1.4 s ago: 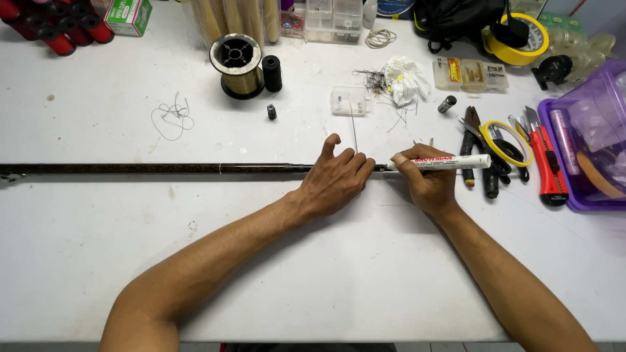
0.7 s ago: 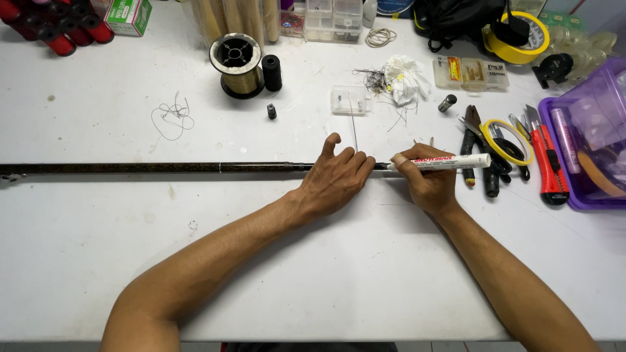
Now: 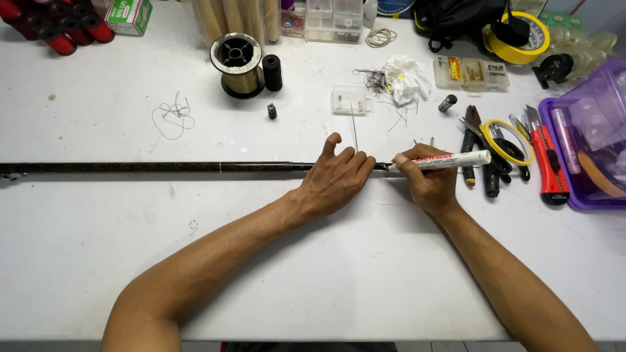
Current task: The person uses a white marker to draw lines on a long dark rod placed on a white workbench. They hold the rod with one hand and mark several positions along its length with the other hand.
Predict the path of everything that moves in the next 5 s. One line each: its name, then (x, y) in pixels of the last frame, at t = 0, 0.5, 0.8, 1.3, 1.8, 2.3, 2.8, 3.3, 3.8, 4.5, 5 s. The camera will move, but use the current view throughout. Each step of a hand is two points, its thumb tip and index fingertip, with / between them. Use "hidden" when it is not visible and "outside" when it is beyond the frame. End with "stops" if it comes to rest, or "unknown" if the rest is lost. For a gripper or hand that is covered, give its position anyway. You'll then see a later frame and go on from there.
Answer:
white permanent marker: (439, 161) (441, 162) (441, 161) (441, 161) (445, 162) (468, 152) (585, 95) (620, 64) (493, 168) (440, 169) (436, 170)
left hand: (357, 165)/(363, 167) (357, 165)/(363, 168) (355, 165)/(362, 168) (356, 165)/(362, 168) (358, 166)/(363, 169) (358, 163)/(362, 167) (345, 162)/(356, 170) (349, 162)/(353, 171) (350, 164)/(353, 170) (355, 165)/(369, 153) (363, 177)/(372, 143)
right hand: (399, 153)/(397, 165) (401, 149)/(399, 163) (402, 149)/(398, 162) (401, 149)/(398, 162) (404, 152)/(400, 162) (440, 124)/(437, 117) (514, 75)/(526, 59) (580, 14)/(559, 19) (483, 179)/(472, 163) (421, 172)/(421, 153) (418, 169)/(415, 157)

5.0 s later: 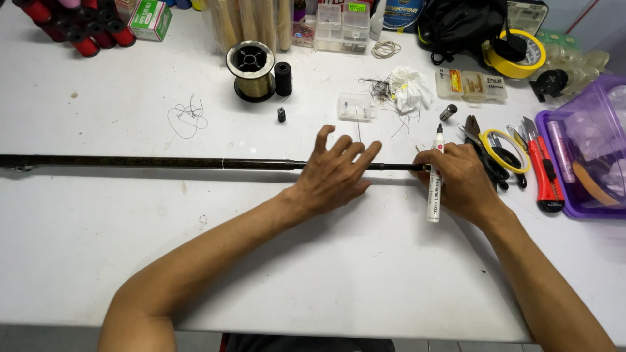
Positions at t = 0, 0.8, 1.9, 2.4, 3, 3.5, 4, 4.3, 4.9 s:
white permanent marker: (436, 174) (404, 175) (327, 177) (365, 179) (421, 185) (537, 190) (589, 209) (601, 211) (420, 185)
long dark telescopic fishing rod: (223, 163) (214, 162) (196, 165) (200, 165) (203, 164) (203, 163) (205, 164) (206, 164) (186, 164)
left hand: (367, 179)/(377, 146) (256, 171)/(259, 156) (263, 175)/(267, 160) (263, 175)/(267, 162) (262, 174)/(265, 160) (262, 174)/(262, 162) (263, 176)/(262, 161) (264, 176)/(264, 161) (259, 176)/(263, 162)
right hand: (419, 173)/(417, 162) (388, 173)/(385, 163) (314, 176)/(308, 168) (348, 183)/(347, 171) (400, 188)/(410, 181) (500, 190)/(518, 181) (551, 203)/(574, 202) (573, 180)/(582, 179) (393, 183)/(408, 174)

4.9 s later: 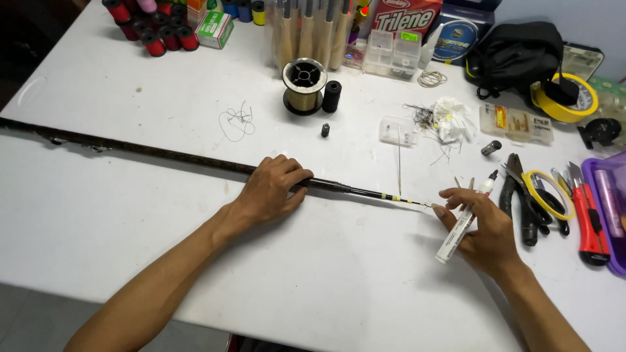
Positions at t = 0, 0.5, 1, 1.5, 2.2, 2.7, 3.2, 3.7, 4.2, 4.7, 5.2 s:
white permanent marker: (466, 218) (467, 220) (473, 219) (457, 218) (445, 222) (445, 219) (442, 216) (432, 215) (443, 216) (458, 213) (454, 214)
long dark telescopic fishing rod: (240, 169) (233, 168) (235, 169) (236, 169) (239, 169) (245, 169) (246, 169) (254, 171) stops
left hand: (304, 189)/(309, 176) (309, 190)/(311, 179) (313, 194)/(313, 178) (314, 195)/(313, 175) (318, 192)/(317, 175) (318, 190)/(317, 177) (322, 195)/(322, 174) (370, 209)/(372, 189) (371, 198)/(371, 193) (374, 195)/(376, 191) (372, 196)/(376, 192)
right hand: (437, 212)/(454, 206) (439, 218)/(451, 199) (443, 214)/(456, 198) (432, 217)/(440, 199) (424, 214)/(426, 201) (425, 212)/(427, 201) (420, 212)/(424, 197) (414, 211)/(415, 198) (426, 211)/(427, 202) (435, 210)/(440, 193) (432, 210)/(435, 197)

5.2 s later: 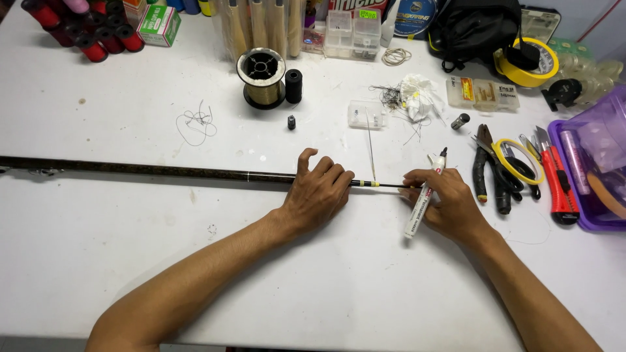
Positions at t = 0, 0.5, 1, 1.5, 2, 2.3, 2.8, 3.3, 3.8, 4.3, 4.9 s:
white permanent marker: (425, 194) (436, 191) (411, 189) (416, 192) (429, 184) (430, 179) (424, 185) stops
right hand: (405, 191)/(406, 178) (413, 179)/(412, 154) (394, 175)/(389, 149) (400, 177)/(389, 151) (391, 176)/(386, 170) (390, 176)/(388, 175) (385, 176)/(382, 179) stops

